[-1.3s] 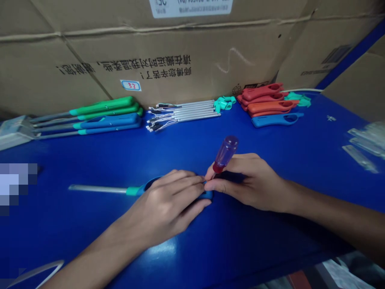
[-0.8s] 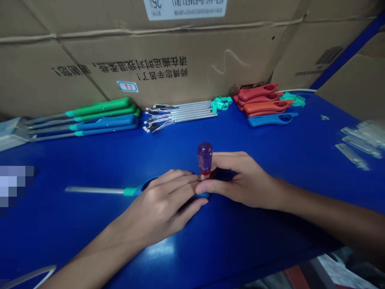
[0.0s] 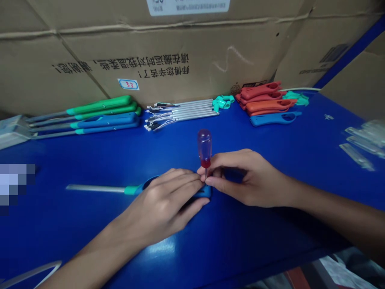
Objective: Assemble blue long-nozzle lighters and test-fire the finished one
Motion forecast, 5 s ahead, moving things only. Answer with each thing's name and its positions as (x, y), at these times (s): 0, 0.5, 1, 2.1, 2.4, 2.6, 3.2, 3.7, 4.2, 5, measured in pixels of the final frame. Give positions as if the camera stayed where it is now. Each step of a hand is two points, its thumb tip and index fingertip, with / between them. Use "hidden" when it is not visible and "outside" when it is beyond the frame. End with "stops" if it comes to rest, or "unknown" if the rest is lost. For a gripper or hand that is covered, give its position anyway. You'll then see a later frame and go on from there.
purple-handled screwdriver: (206, 157) (217, 169) (213, 158) (217, 168) (224, 165) (213, 166) (209, 165) (211, 157) (211, 160) (219, 168)
right hand: (208, 180)/(204, 182) (203, 187)/(211, 186) (209, 180)/(204, 183) (202, 192)/(209, 186) (206, 185)/(201, 185) (210, 183)/(203, 183) (200, 187)/(206, 180) (208, 177)/(205, 180) (202, 182)/(205, 180) (204, 184)/(210, 182)

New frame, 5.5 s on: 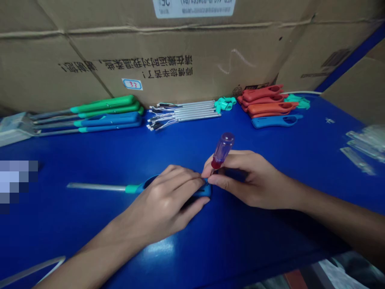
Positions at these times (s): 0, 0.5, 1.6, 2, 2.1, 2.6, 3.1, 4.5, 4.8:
purple-handled screwdriver: (218, 160) (215, 159) (220, 163) (224, 159) (227, 159) (224, 162) (223, 158) (218, 161) (218, 168)
right hand: (210, 178)/(207, 181) (208, 178)/(207, 178) (206, 180)/(213, 179) (210, 181)/(203, 175) (210, 180)/(204, 176) (208, 184)/(210, 185) (208, 182)/(202, 180) (212, 179)/(208, 181) (205, 186)/(211, 183)

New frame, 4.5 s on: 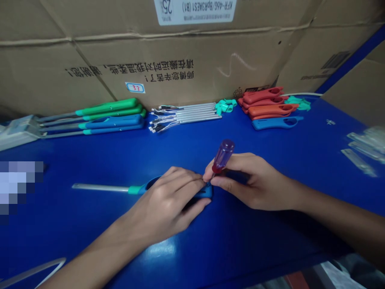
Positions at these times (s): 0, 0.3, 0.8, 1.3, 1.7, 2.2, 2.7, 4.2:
purple-handled screwdriver: (219, 163) (219, 169) (226, 165) (221, 156) (228, 162) (219, 156) (221, 158) (225, 173)
right hand: (214, 180)/(209, 182) (206, 188)/(212, 185) (207, 182)/(216, 181) (212, 177)/(205, 173) (208, 180)/(215, 179) (212, 176)/(207, 180) (212, 180)/(209, 182) (203, 190)/(215, 186)

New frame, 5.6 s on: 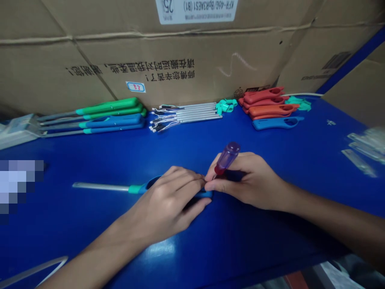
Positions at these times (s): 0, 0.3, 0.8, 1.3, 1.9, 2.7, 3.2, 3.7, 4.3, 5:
purple-handled screwdriver: (222, 165) (223, 166) (223, 169) (236, 161) (235, 162) (229, 158) (228, 163) (230, 166) (222, 164) (232, 166)
left hand: (206, 199)/(210, 190) (207, 199)/(210, 194) (208, 198)/(210, 190) (208, 200)/(212, 188) (208, 199)/(212, 188) (207, 199)/(207, 190) (208, 191)/(204, 196) (218, 190)/(216, 195) (218, 191)/(218, 194) (216, 192)/(216, 197)
right hand: (205, 186)/(208, 185) (200, 188)/(212, 184) (206, 187)/(217, 183) (212, 181)/(211, 174) (214, 178)/(216, 179) (203, 178)/(213, 182) (201, 186)/(222, 186) (223, 186)/(219, 181) (212, 184)/(221, 177) (211, 189)/(226, 182)

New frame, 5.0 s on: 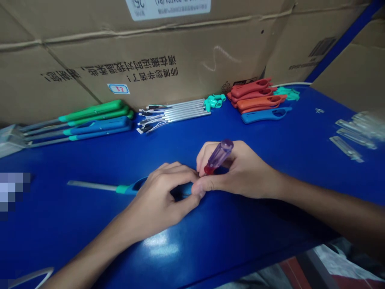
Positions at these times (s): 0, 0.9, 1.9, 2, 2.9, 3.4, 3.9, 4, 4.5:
purple-handled screwdriver: (213, 164) (210, 169) (210, 172) (216, 167) (217, 170) (220, 174) (215, 171) (213, 169) (204, 170)
left hand: (202, 190)/(203, 195) (207, 188)/(209, 191) (207, 185)/(210, 188) (208, 186)/(210, 188) (208, 186)/(210, 185) (205, 187)/(206, 188) stops
right hand: (192, 188)/(207, 180) (196, 187)/(201, 185) (201, 184)/(205, 187) (200, 185)/(212, 182) (204, 191)/(195, 185) (193, 202)/(195, 189) (202, 193)/(198, 188) (200, 188)/(198, 187) (194, 194)/(196, 185)

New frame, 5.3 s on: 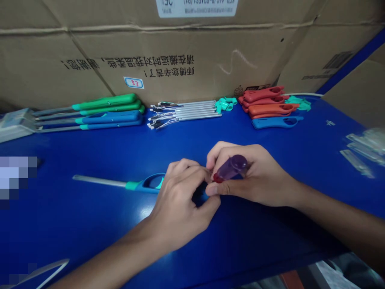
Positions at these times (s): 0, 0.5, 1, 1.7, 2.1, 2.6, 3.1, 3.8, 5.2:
purple-handled screwdriver: (223, 173) (222, 171) (217, 169) (194, 212) (199, 237) (229, 160) (221, 162) (215, 163) (178, 218)
left hand: (211, 189)/(217, 187) (212, 188)/(219, 184) (211, 187)/(218, 184) (214, 187)/(218, 184) (209, 191)/(215, 195) (214, 190)/(221, 180) (215, 187)/(220, 181) (213, 181)/(218, 186) (220, 184)/(212, 193)
right hand: (208, 193)/(219, 184) (207, 197)/(218, 183) (209, 193)/(209, 182) (214, 187)/(204, 183) (215, 243)/(204, 234) (220, 174)/(216, 175) (216, 173)/(211, 176) (209, 179)/(208, 178) (205, 214)/(199, 185)

